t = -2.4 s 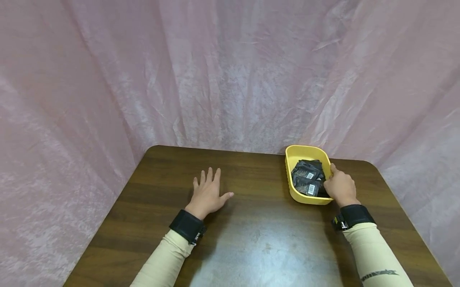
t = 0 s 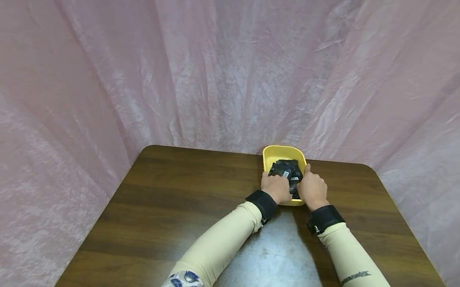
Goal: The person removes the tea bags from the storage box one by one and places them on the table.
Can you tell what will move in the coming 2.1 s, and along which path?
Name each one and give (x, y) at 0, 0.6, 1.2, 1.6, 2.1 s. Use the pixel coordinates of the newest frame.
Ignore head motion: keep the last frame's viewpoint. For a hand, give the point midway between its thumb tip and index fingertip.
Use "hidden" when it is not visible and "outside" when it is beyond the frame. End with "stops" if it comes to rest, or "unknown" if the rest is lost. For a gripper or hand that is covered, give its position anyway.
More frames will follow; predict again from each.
left hand: (283, 193) (286, 191) (286, 190) (279, 177) (213, 177)

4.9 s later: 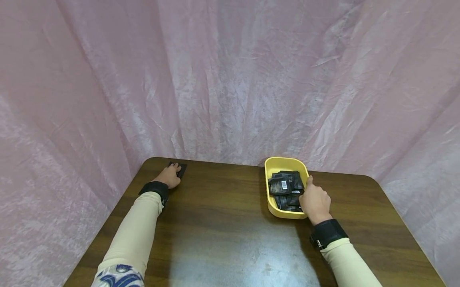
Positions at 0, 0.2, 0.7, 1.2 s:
left hand: (177, 172) (177, 173) (180, 173) (226, 170)

